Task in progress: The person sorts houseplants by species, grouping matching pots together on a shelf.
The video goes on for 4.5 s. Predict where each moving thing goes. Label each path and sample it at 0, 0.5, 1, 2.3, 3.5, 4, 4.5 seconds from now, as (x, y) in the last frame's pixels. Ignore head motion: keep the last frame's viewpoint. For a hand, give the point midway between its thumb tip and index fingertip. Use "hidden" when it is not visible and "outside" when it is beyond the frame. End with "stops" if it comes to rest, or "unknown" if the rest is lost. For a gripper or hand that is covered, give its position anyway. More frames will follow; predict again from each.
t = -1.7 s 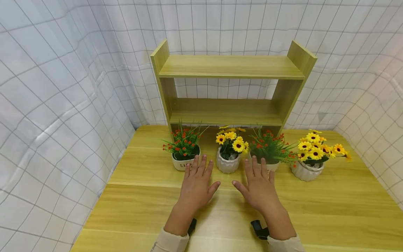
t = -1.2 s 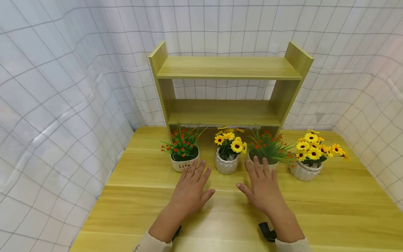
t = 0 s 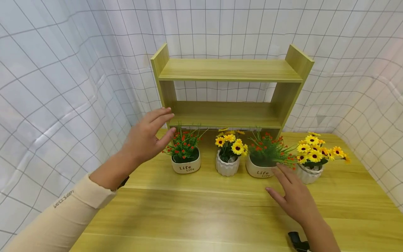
left hand: (168, 123) (159, 96) (154, 88) (157, 85) (157, 88) stops
right hand: (261, 179) (277, 177) (296, 176) (314, 171) (305, 165) stops

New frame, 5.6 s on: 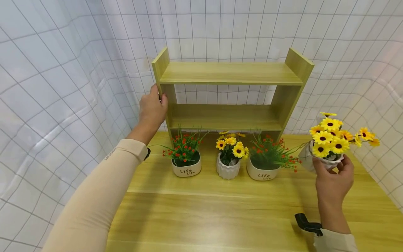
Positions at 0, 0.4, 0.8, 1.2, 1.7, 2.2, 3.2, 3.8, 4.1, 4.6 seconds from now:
yellow sunflowers in white ribbed pot with twine: (326, 148) (332, 137) (333, 114) (322, 89) (310, 63) (292, 58) (283, 48) (281, 45) stops
right hand: (320, 154) (326, 142) (327, 119) (317, 94) (305, 71) (287, 64) (279, 54) (275, 51) (275, 50) (281, 56)

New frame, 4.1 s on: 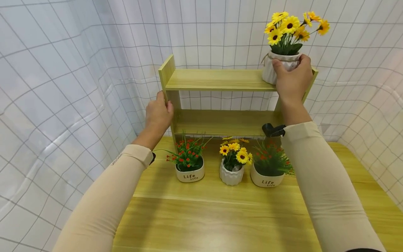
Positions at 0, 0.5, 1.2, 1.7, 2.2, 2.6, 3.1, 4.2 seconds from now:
right hand: (278, 57) (284, 62) (269, 117) (252, 141) (245, 162) (238, 171) (232, 172) (229, 170)

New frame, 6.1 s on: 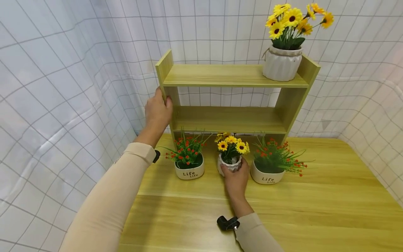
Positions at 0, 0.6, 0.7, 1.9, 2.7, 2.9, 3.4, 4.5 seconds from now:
yellow sunflowers in plain white ribbed pot: (230, 157) (229, 156) (229, 155) (229, 138) (235, 110) (238, 101) (240, 76) (227, 51)
right hand: (225, 160) (225, 160) (224, 159) (225, 147) (231, 119) (235, 111) (238, 88) (224, 62)

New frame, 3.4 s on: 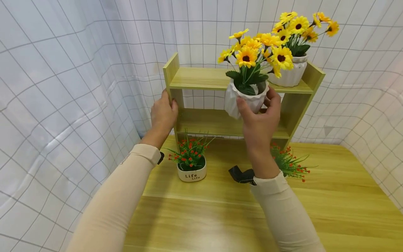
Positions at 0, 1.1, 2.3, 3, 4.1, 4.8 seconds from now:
yellow sunflowers in plain white ribbed pot: (247, 80) (234, 55) (206, 48) (197, 46) stops
right hand: (244, 91) (231, 66) (202, 61) (193, 60) (191, 63) (211, 110)

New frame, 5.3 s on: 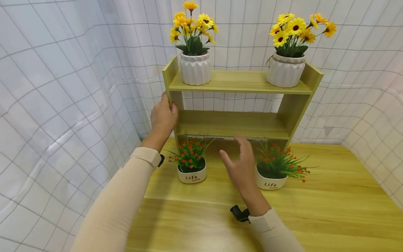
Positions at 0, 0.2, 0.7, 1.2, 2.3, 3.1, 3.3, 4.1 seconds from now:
right hand: (222, 143) (226, 152) (237, 168) (254, 175) (271, 177) (268, 167) (266, 167) (270, 168)

